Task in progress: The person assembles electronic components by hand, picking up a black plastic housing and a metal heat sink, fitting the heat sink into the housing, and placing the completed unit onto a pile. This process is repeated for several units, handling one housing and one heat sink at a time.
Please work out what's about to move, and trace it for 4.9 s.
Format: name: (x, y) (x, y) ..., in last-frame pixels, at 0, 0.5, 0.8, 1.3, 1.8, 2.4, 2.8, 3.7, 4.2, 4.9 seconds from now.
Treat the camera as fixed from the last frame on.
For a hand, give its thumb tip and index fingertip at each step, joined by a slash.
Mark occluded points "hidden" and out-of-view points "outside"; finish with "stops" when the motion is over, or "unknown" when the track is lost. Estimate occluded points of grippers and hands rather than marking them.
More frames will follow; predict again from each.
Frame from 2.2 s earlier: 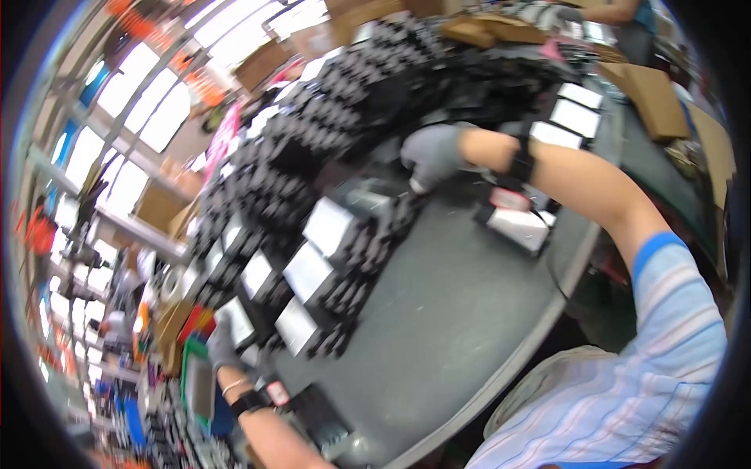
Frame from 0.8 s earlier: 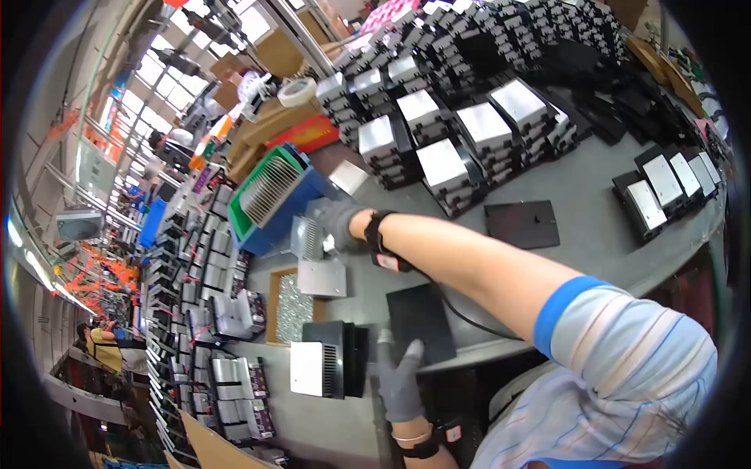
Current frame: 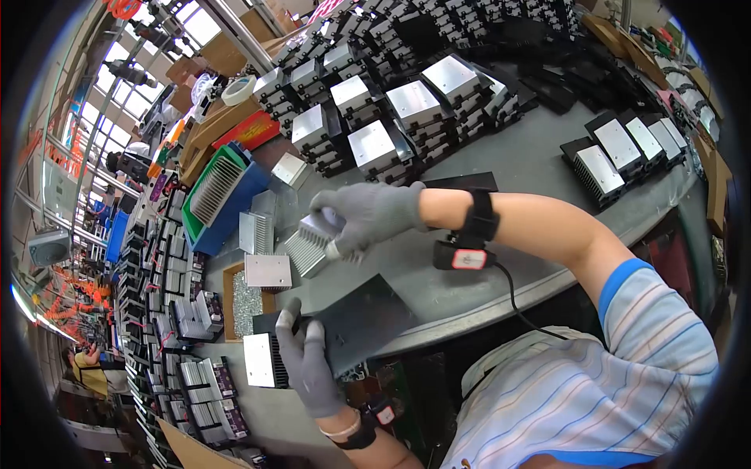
black plastic housing: (358, 324) (366, 282) (389, 278) (408, 282) (417, 277) (415, 274) (383, 178) (387, 126) stops
black plastic housing: (460, 188) (460, 188) (460, 188) (460, 188) (460, 188) (460, 188) (460, 188) (382, 283) (364, 325) (380, 283)
silver finned heat sink: (322, 226) (374, 236) (375, 229) (390, 242) (396, 239) (398, 231) (358, 189) (366, 130) stops
silver finned heat sink: (305, 252) (305, 252) (305, 252) (305, 252) (305, 252) (305, 252) (305, 252) (305, 252) (311, 250) (422, 241)
left hand: (314, 325)/(296, 301) (396, 294)/(373, 277) (365, 257)/(370, 242) (376, 264)/(381, 242) (372, 257)/(391, 230) (379, 260)/(395, 225) (345, 192)/(333, 183) (375, 304)/(382, 288) (328, 343)/(362, 308) (334, 308)/(369, 263)
right hand: (348, 265)/(331, 230) (352, 227)/(354, 234) (372, 259)/(379, 212) (389, 261)/(405, 224) (392, 248)/(406, 211) (394, 248)/(407, 209) (456, 140)/(439, 116) (404, 270)/(382, 275) (303, 264)/(309, 254) (441, 262)/(420, 235)

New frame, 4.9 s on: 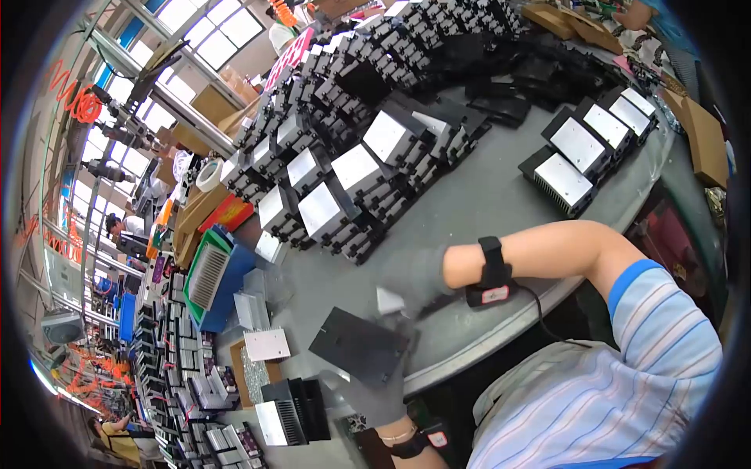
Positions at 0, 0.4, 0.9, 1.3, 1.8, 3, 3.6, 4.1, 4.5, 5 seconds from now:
black plastic housing: (359, 347) (385, 327) (391, 327) (393, 335) (283, 188) (283, 204) stops
silver finned heat sink: (393, 300) (357, 303) (366, 301) (364, 308) (265, 196) (271, 208) stops
black plastic housing: hidden hidden hidden hidden hidden (470, 250) (332, 364) (330, 356) (329, 339) (350, 344)
silver finned heat sink: (266, 345) (266, 345) (266, 345) (266, 345) (266, 345) (266, 345) (251, 344) (308, 311) (336, 313) (334, 332)
left hand: (319, 377)/(345, 331) (340, 328)/(358, 290) (351, 313)/(374, 287) (349, 317)/(371, 288) (244, 197)/(258, 195) (402, 266)/(448, 249) (349, 355)/(294, 356) (334, 365)/(298, 368) (309, 349)/(299, 344) (317, 370)/(327, 321)
right hand: (413, 317)/(391, 295) (360, 314)/(368, 278) (361, 308)/(377, 274) (356, 313)/(373, 281) (410, 82)/(396, 66) (476, 225)/(442, 240) (283, 358)/(239, 349) (331, 314)/(279, 289) (324, 305)/(326, 303) (315, 325)/(319, 323)

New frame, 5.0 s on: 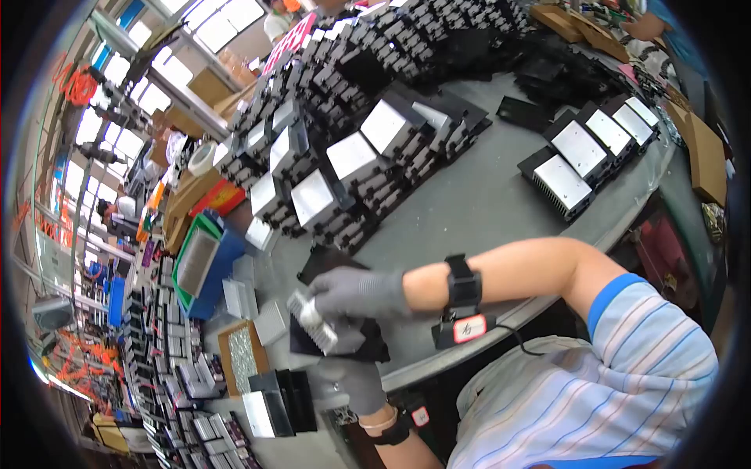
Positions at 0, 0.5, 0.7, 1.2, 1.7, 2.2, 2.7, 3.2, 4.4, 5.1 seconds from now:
black plastic housing: (340, 338) (363, 336) (365, 337) (354, 338) (355, 340) (353, 344) (339, 301) hidden (359, 139) (359, 139)
black plastic housing: (327, 263) hidden hidden hidden hidden hidden hidden (337, 268) (340, 338) (335, 299)
silver finned heat sink: (324, 325) (332, 310) (332, 306) (329, 309) (330, 316) (326, 321) (298, 277) (279, 156) (337, 146) (337, 146)
silver finned heat sink: (271, 322) (271, 322) (271, 322) (271, 322) (271, 322) (271, 322) (271, 322) (271, 322) (389, 284) (367, 299)
left hand: (306, 363)/(318, 313) (385, 312)/(325, 302) (380, 310)/(347, 304) (391, 302)/(365, 304) (392, 307)/(367, 309) (397, 303)/(374, 310) (312, 299)/(303, 267) (347, 270)/(302, 266) (299, 353)/(333, 323) (369, 321)/(315, 286)
right hand: (305, 318)/(309, 315) (320, 315)/(332, 273) (327, 313)/(341, 273) (335, 306)/(349, 266) (334, 309)/(346, 259) (334, 315)/(348, 270) (299, 279)/(307, 239) (277, 180)/(296, 149) (411, 294)/(386, 261) (328, 272)/(336, 295)

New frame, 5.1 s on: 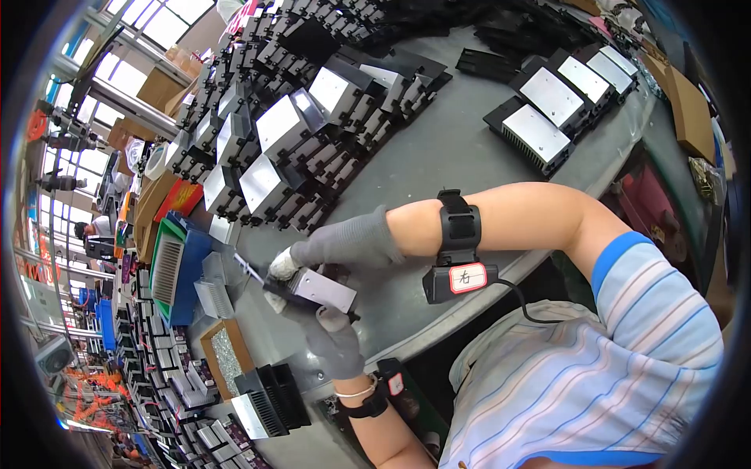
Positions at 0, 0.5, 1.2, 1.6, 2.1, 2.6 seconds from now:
black plastic housing: (287, 294) (334, 315) (342, 314) (339, 319) (217, 206) hidden
silver finned heat sink: (322, 290) (289, 277) (317, 307) (317, 315) (190, 188) hidden
left hand: (327, 314)/(270, 280) (284, 314)/(296, 281) (296, 290)/(322, 266) (312, 293)/(321, 268) (212, 280)/(222, 246) (240, 213)/(240, 192)
right hand: (277, 264)/(293, 287) (298, 298)/(303, 248) (305, 303)/(318, 270) (303, 304)/(319, 276) (183, 205)/(201, 180) (254, 128)/(279, 106)

